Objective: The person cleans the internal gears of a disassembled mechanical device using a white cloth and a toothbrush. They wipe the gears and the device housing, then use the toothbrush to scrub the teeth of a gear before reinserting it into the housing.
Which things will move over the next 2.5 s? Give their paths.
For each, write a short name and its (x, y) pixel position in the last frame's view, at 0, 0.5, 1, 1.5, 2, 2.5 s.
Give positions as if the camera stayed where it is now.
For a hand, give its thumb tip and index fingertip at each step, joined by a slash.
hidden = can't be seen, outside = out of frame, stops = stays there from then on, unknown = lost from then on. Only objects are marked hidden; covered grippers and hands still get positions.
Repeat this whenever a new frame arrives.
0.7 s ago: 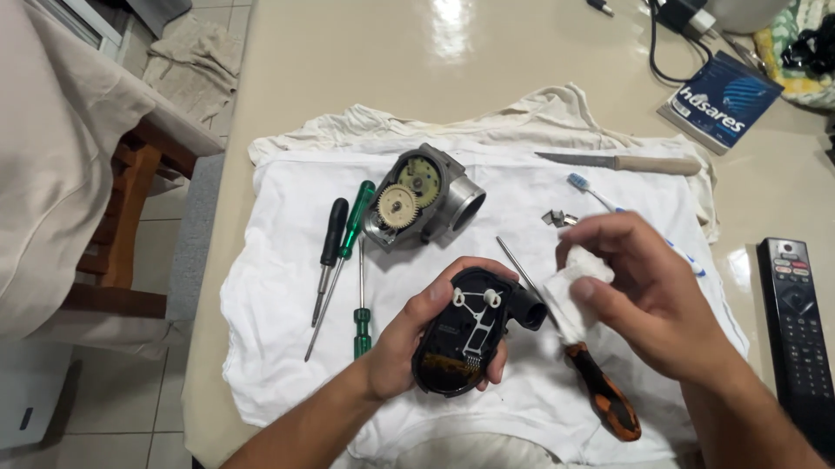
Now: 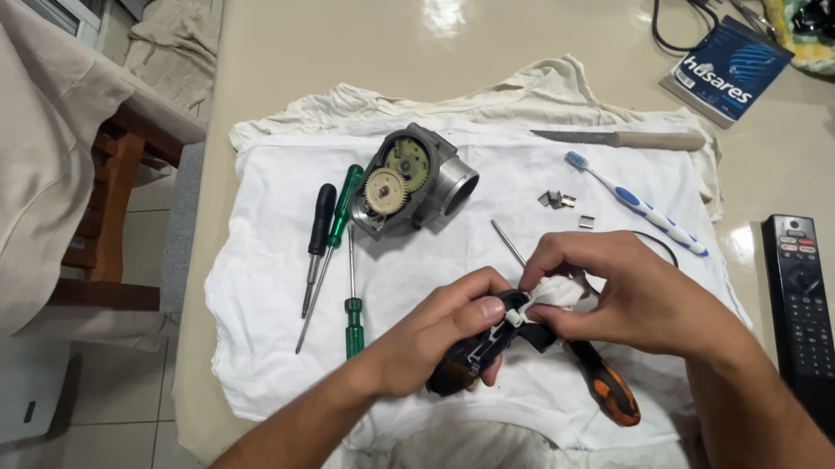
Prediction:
black plastic housing cover: (480, 344) (472, 330) (466, 321) (466, 321) (466, 319) (448, 299)
small white cleaning cloth: (558, 292) (599, 245) (525, 272) (518, 262) (505, 267) (476, 269)
left hand: (498, 303)/(510, 320) (477, 281)/(509, 301) (465, 268)/(496, 288) (472, 270)/(488, 293) (470, 266)/(484, 283) (440, 246)/(459, 268)
right hand: (530, 317)/(529, 294) (572, 248)/(575, 221) (552, 292)/(524, 291) (531, 309)/(530, 305) (516, 311)/(513, 313) (502, 318)/(499, 321)

